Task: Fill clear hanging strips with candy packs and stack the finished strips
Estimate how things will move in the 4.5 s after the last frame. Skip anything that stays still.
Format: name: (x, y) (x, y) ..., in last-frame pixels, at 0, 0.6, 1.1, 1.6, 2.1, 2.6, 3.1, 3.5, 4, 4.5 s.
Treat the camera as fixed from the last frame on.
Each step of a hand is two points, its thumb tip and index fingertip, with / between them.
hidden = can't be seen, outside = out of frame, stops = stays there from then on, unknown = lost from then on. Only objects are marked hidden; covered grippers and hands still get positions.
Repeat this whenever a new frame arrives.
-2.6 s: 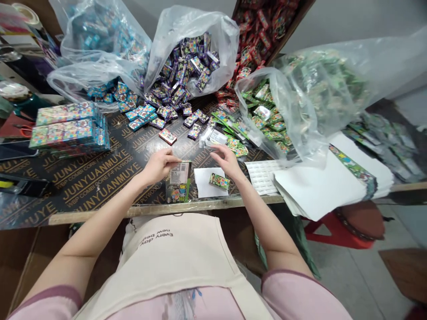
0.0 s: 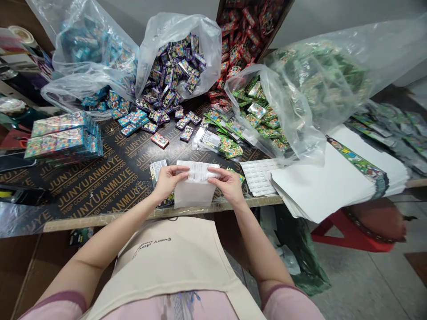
clear hanging strip with printed card: (161, 180) (161, 180) (161, 180) (161, 180) (161, 180) (161, 180) (160, 182) (156, 186) (144, 190) (136, 167)
white sticker sheet: (195, 183) (197, 180) (201, 188) (210, 189) (208, 190) (209, 190) (203, 189) stops
green candy pack: (236, 176) (236, 176) (230, 174) (214, 174) (218, 175) stops
left hand: (190, 173)/(189, 169) (186, 170)/(184, 173) (191, 170)/(188, 172) (199, 173)/(197, 172) (197, 174)/(194, 171) (194, 172)/(194, 171) (163, 162)/(163, 160) (162, 167)/(162, 165) (162, 169)/(160, 168) (134, 154)/(130, 148)
right hand: (207, 179)/(207, 169) (210, 173)/(208, 175) (224, 176)/(228, 165) (216, 178)/(216, 169) (201, 170)/(199, 173) (197, 171)/(193, 163) (196, 165)/(202, 150) (166, 157)/(167, 135) (159, 166)/(153, 145) (177, 148)/(186, 139)

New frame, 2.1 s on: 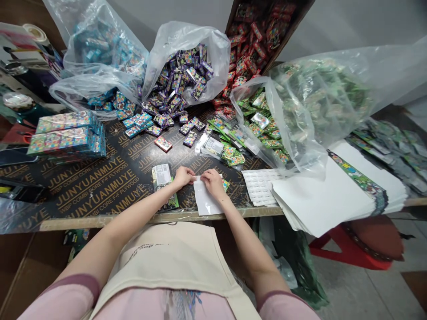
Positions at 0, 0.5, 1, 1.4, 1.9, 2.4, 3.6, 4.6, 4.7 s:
clear hanging strip with printed card: (164, 185) (164, 185) (162, 187) (160, 192) (149, 196) (143, 172) (135, 198) stops
left hand: (198, 180)/(195, 177) (195, 178)/(195, 177) (165, 166)/(165, 164) (165, 171)/(164, 170) (165, 174)/(162, 173) (138, 157)/(134, 151) (154, 175)/(157, 174) (152, 175)/(152, 173) (152, 175)/(151, 173)
right hand: (203, 176)/(200, 179) (198, 177)/(194, 169) (198, 171)/(204, 157) (170, 162)/(172, 140) (162, 170)/(157, 150) (181, 153)/(190, 145) (161, 171)/(161, 162) (147, 169)/(159, 170) (147, 169)/(159, 170)

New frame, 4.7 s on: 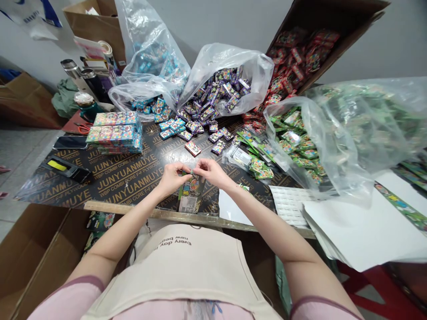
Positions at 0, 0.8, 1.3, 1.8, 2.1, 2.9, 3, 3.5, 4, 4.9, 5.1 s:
clear hanging strip with printed card: (191, 193) (189, 189) (117, 160) stops
clear hanging strip with printed card: hidden hidden hidden hidden (242, 157) (243, 161) (248, 161) (194, 174) (183, 194) (169, 164) (182, 183)
left hand: (191, 175)/(191, 173) (191, 181)/(189, 176) (129, 167)/(134, 158) (129, 170)/(135, 161) (129, 170)/(132, 161) (158, 175)/(158, 168) (168, 175)/(167, 169) (200, 180)/(200, 159) (191, 186)/(199, 174) (171, 165)/(186, 156) (183, 177)/(195, 173)
right hand: (190, 169)/(198, 172) (204, 160)/(203, 161) (217, 167)/(216, 167) (216, 170)/(214, 171) (216, 170)/(214, 171) (235, 163)/(237, 160) (239, 162)/(236, 162) (218, 160)/(202, 157) (194, 181)/(193, 172) (185, 184)/(190, 190) (194, 173)/(200, 160)

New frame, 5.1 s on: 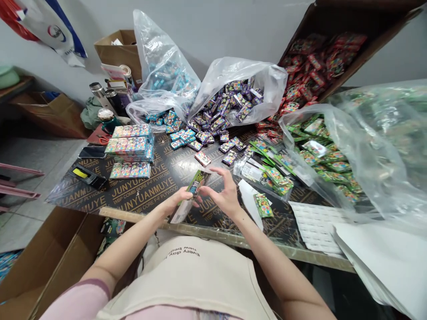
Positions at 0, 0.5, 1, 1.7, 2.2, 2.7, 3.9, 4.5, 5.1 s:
clear hanging strip with printed card: (189, 196) (194, 205) (195, 197) (192, 198) (195, 191) (198, 184) (201, 204) stops
left hand: (191, 191)/(203, 186) (198, 200)/(202, 192) (196, 189)/(198, 186) (188, 169)/(188, 182) (191, 185)/(191, 184) (192, 194)/(190, 187) (196, 191)/(197, 187) (197, 187)/(196, 185) (199, 190)/(200, 190)
right hand: (202, 186)/(209, 173) (199, 190)/(200, 175) (198, 186)/(198, 180) (191, 188)/(196, 183) (201, 179)/(199, 176) (199, 191)/(199, 185) (212, 179)/(207, 178) (210, 187)/(207, 185) (211, 193)/(208, 189)

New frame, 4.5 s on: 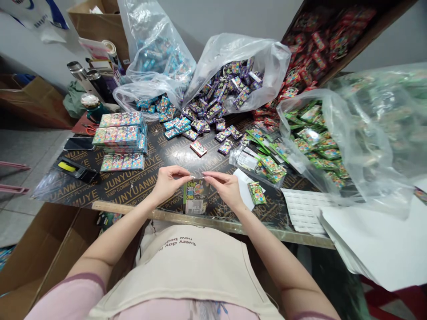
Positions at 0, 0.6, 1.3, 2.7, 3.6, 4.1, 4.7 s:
clear hanging strip with printed card: (195, 196) (195, 196) (173, 184) (172, 184) (171, 183) (173, 177) (173, 179)
blue candy pack: (182, 127) (182, 127) (180, 124) (201, 184) hidden hidden hidden
purple candy pack: (225, 147) (225, 147) (225, 147) (225, 147) (223, 149) (196, 178) hidden
left hand: (192, 178)/(191, 176) (195, 181)/(196, 181) (158, 171)/(155, 166) (180, 197)/(187, 172) (179, 192)/(183, 166) (181, 188)/(184, 160) (181, 189)/(182, 162)
right hand: (205, 178)/(203, 175) (207, 184)/(204, 179) (176, 129)/(183, 117) (202, 194)/(200, 175) (220, 155)/(224, 136) (196, 188)/(191, 166) (201, 156)/(200, 145)

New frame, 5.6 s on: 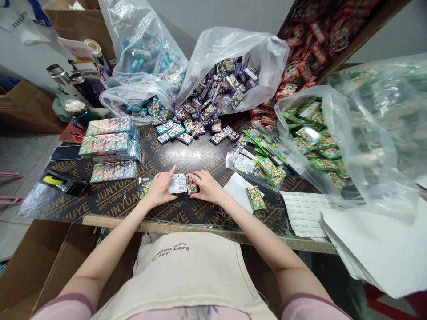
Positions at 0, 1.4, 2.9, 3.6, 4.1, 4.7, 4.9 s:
white sticker sheet: (240, 191) (240, 191) (240, 191) (240, 191) (235, 198) (236, 206) (235, 207)
clear hanging strip with printed card: (165, 186) (165, 195) (195, 208) (197, 209) (200, 210) stops
left hand: (175, 195)/(175, 166) (188, 197)/(186, 183) (190, 185)/(189, 183) (196, 189)/(193, 190) (201, 191)/(201, 193) (198, 190)/(210, 190) (199, 190)/(210, 190)
right hand: (189, 198)/(185, 175) (199, 198)/(199, 176) (206, 182)/(205, 180) (206, 187)/(205, 187) (246, 181)/(247, 181) (238, 187)/(239, 186) (239, 188)/(238, 189)

